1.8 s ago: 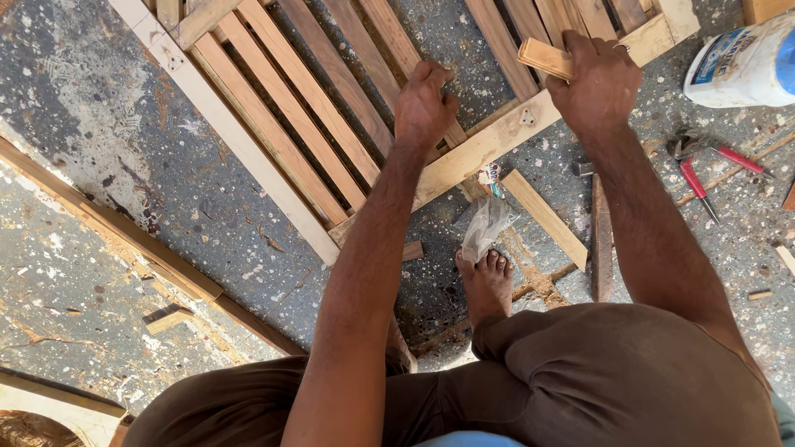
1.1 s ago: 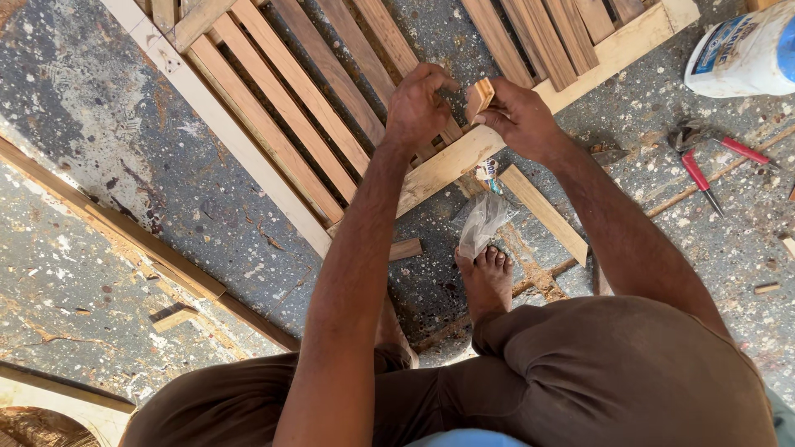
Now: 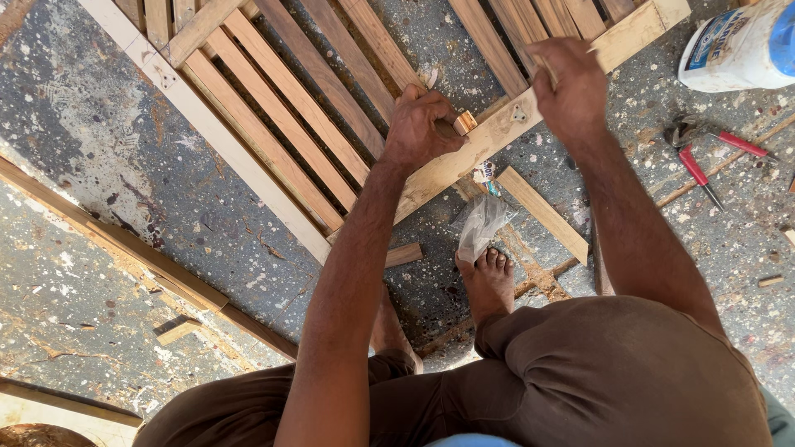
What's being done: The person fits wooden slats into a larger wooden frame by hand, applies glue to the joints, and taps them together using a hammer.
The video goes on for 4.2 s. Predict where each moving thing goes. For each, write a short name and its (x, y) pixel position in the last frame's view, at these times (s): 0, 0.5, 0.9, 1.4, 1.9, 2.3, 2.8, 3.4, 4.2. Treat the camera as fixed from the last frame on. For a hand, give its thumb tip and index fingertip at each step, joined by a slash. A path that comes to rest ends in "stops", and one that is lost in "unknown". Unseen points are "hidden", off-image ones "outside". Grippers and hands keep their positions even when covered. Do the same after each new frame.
brown wooden slat: (524, 30) (525, 30) (484, 37) (435, 47) (435, 50) (429, 54) (437, 57) stops
right hand: (535, 63)/(525, 46) (525, 72)/(552, 39) (504, 89)/(516, 69) (457, 107)/(473, 81) (453, 106)/(467, 78) (466, 104)/(468, 90) (468, 105)/(470, 90) (463, 112)/(470, 90) (458, 112)/(461, 66)

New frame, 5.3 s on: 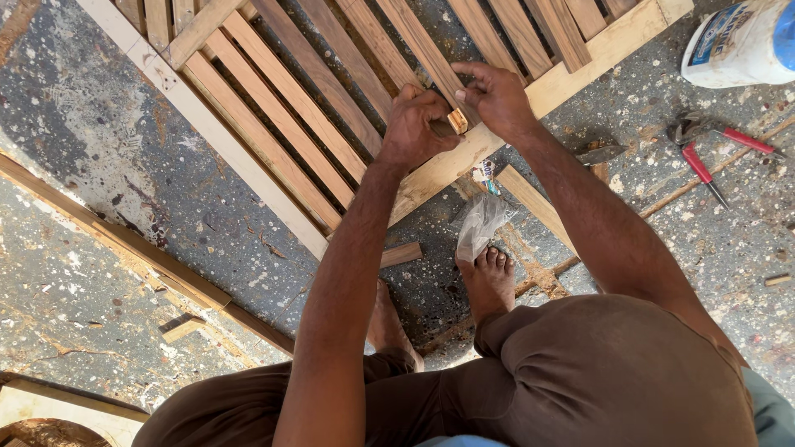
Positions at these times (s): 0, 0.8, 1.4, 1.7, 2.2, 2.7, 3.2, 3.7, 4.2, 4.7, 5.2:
hammer with wooden handle: (601, 201) (603, 198) (604, 196) (535, 186) (532, 172) (528, 173) (530, 164) (428, 3) (422, 3) (537, 131) (544, 170)
right hand: (458, 95)/(456, 68) (542, 72)/(543, 58) (588, 203)/(606, 191) (529, 179)/(533, 144) (508, 169)/(520, 130) (508, 169)/(516, 134) (508, 161)/(521, 124) (417, 19)/outside (416, 24)/outside (513, 126)/(522, 82) (524, 159)/(526, 128)

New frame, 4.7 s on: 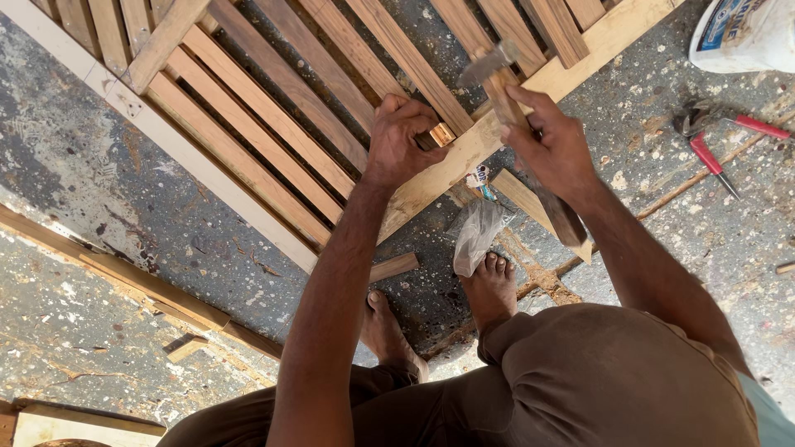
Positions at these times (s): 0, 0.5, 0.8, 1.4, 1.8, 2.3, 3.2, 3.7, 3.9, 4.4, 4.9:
small wooden spacer block: (437, 135) (438, 141) (435, 142) (435, 143) (438, 142) (437, 141) (451, 134) (499, 97) (478, 112) (469, 118) (470, 114)
hammer with wooden handle: (525, 139) (533, 177) (535, 175) (532, 180) (565, 193) (583, 198) stops
left hand: (446, 153)/(435, 130) (448, 156)/(437, 132) (446, 157)/(435, 136) (447, 158)/(437, 136) (448, 157)/(440, 131) (450, 160)/(439, 132) (452, 160)/(443, 116) (443, 120)/(443, 101) (465, 130)/(467, 102) (473, 128)/(469, 99) (472, 126)/(470, 96)
right hand: (503, 130)/(510, 85) (517, 163)/(518, 129) (518, 157)/(517, 125) (515, 160)/(515, 128) (553, 181)/(565, 143) (520, 161)/(532, 135) (446, 146)/(445, 118) (489, 115)/(497, 82) (479, 125)/(484, 92) (511, 93)/(509, 68) (487, 96)/(507, 63)

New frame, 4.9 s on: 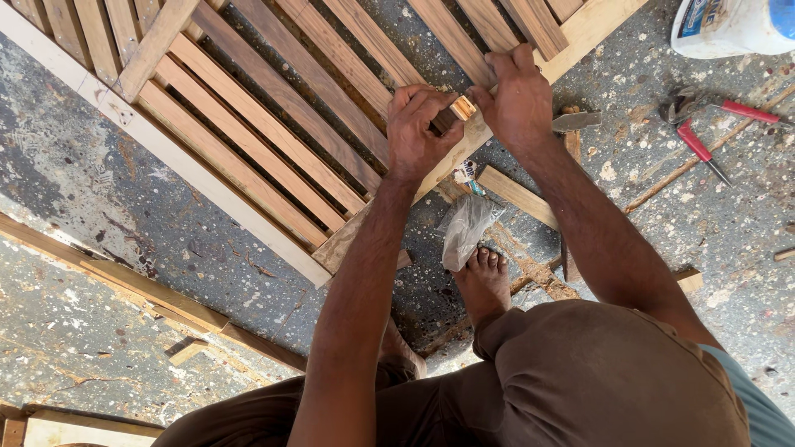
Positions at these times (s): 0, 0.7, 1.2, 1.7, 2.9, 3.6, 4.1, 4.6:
small wooden spacer block: (456, 112) (459, 113) (456, 111) (456, 114) (455, 116) (483, 112) (499, 82) (485, 82)
brown wooden slat: (451, 40) (446, 44) (435, 43) (428, 43) (416, 16) stops
left hand: (459, 124)/(454, 94) (461, 126)/(454, 98) (460, 124)/(450, 101) (458, 123)/(450, 102) (456, 126)/(449, 104) (464, 135)/(458, 84) (473, 97)/(466, 94) (491, 99)/(473, 75)
right hand: (473, 92)/(491, 58) (475, 90)/(493, 65) (467, 96)/(486, 63) (464, 91)/(478, 70) (479, 118)/(463, 90) (465, 118)/(476, 87) (490, 99)/(497, 64) (529, 71)/(524, 44)

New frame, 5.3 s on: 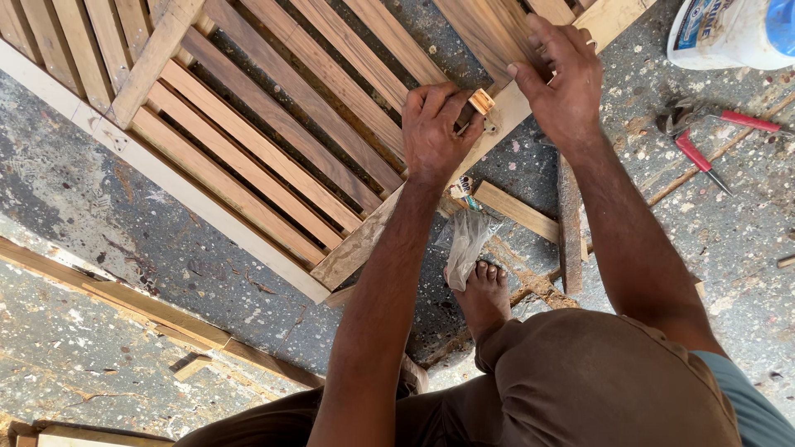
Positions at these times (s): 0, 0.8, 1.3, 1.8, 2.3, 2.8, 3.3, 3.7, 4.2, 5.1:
small wooden spacer block: (477, 106) (475, 106) (477, 106) (477, 105) (477, 106) (476, 106) (486, 104) (513, 89) (532, 60) (506, 82)
brown wooden slat: (472, 37) (472, 37) (470, 33) (457, 34) (447, 37) (448, 32) (432, 10) stops
dark-grained wooden slat: (512, 25) outside (612, 11) stops
left hand: (477, 116)/(468, 89) (474, 115)/(466, 90) (475, 115)/(467, 90) (475, 115)/(467, 90) (473, 116)/(467, 91) (474, 118)/(468, 90) (478, 118)/(470, 90) (488, 117)/(473, 74) (490, 87)/(482, 81) (506, 93)/(494, 60)
right hand: (515, 68)/(534, 22) (571, 33)/(581, 19) (487, 80)/(510, 56) (485, 83)/(504, 65) (493, 77)/(497, 65) (509, 90)/(499, 58) (489, 119)/(486, 75) (491, 96)/(489, 83) (513, 68)/(529, 46) (541, 49)/(546, 34)

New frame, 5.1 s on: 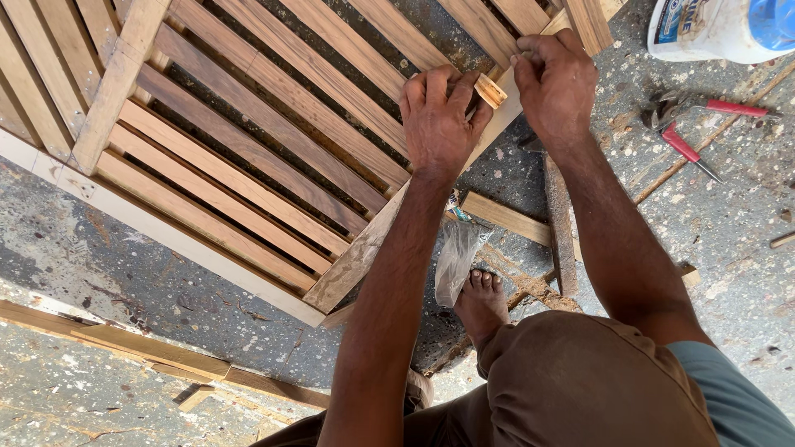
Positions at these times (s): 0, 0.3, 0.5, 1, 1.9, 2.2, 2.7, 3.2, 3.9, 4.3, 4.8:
brown wooden slat: (479, 30) (478, 23) (475, 25) (474, 22) (487, 11) hidden hidden hidden hidden hidden hidden
dark-grained wooden slat: (588, 26) (588, 26) (588, 26) (588, 26) (588, 26) (588, 26) outside (450, 14) (453, 27) stops
right hand: (519, 57)/(523, 42) (503, 62)/(524, 32) (480, 63)/(513, 25) (485, 62)/(509, 25) (510, 29)/(521, 44) outside outside (453, 34)/outside (493, 45)/(496, 37) (492, 55)/(495, 39) (480, 122)/(477, 75)

